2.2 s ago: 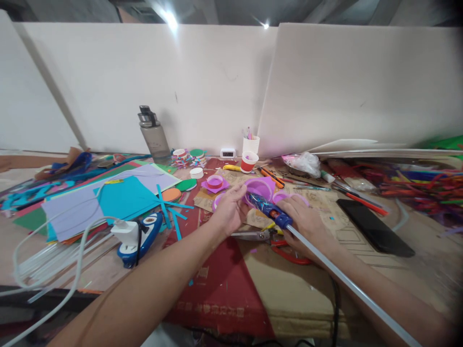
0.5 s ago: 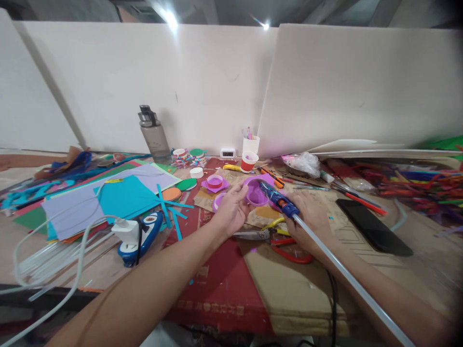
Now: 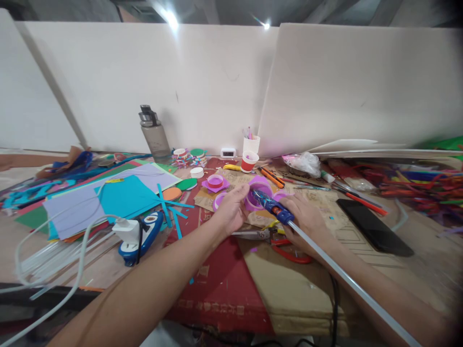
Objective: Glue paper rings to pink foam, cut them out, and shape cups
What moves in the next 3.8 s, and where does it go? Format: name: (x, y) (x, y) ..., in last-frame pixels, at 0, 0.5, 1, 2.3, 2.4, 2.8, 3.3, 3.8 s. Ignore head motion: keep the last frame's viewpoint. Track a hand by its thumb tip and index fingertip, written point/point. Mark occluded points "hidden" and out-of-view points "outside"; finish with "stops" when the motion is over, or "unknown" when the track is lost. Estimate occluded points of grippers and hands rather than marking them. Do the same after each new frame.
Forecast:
blue hot glue gun: (273, 207) (279, 201) (273, 207) (273, 207) (275, 205) (279, 200) (277, 203) (280, 201)

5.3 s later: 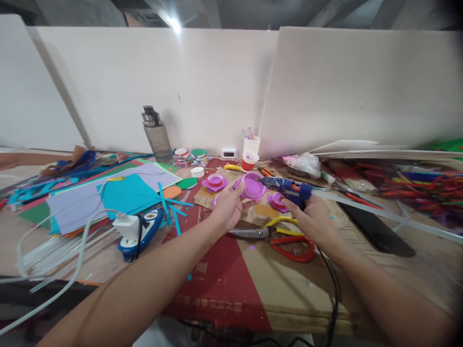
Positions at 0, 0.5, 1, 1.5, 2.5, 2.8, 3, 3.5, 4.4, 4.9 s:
blue hot glue gun: (289, 188) (290, 188) (330, 167) (346, 163) (355, 159) (345, 164) (327, 170) (303, 183) stops
paper ring on pink foam: (252, 186) (253, 186) (256, 187) (269, 194) (310, 189) (302, 192) (302, 192) hidden hidden hidden
paper ring on pink foam: (216, 200) (216, 200) (216, 200) (216, 200) (216, 200) (216, 200) (216, 200) (231, 201) (275, 208) (275, 210)
left hand: (248, 182)/(248, 181) (248, 182)/(248, 180) (245, 182)/(247, 181) (256, 187)/(260, 184) (304, 179)/(298, 176) (270, 167)/(270, 169) (241, 176)/(241, 174) (230, 191)/(229, 195) (267, 195)/(263, 189) (272, 199)/(274, 200)
right hand: (282, 200)/(281, 199) (283, 198)/(282, 193) (319, 177)/(315, 179) (332, 170)/(330, 172) (341, 164)/(336, 168) (330, 169)/(328, 171) (316, 175)/(315, 180) (291, 189)/(292, 200) (276, 196)/(282, 189) (282, 197)/(283, 188)

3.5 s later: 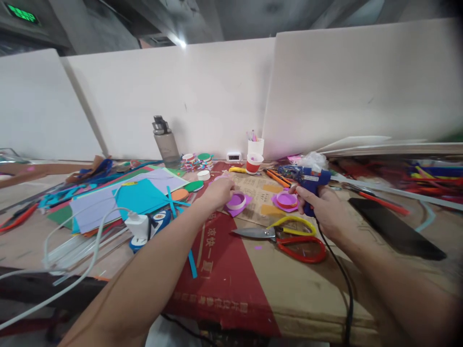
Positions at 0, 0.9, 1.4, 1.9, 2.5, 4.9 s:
blue hot glue gun: (308, 179) (305, 180) (306, 180) (314, 175) (291, 187) (287, 191)
paper ring on pink foam: (237, 202) (279, 207) (281, 209) (260, 185) (260, 182) (265, 188)
left hand: (236, 192)/(235, 196) (271, 193)/(267, 188) (275, 196)/(279, 198) (254, 181)/(258, 182) (256, 180)/(261, 179) (259, 178)/(263, 175)
right hand: (296, 186)/(298, 198) (281, 194)/(287, 187) (287, 194)/(288, 185) (304, 183)/(298, 189) (286, 198)/(283, 195) (288, 201)/(285, 202)

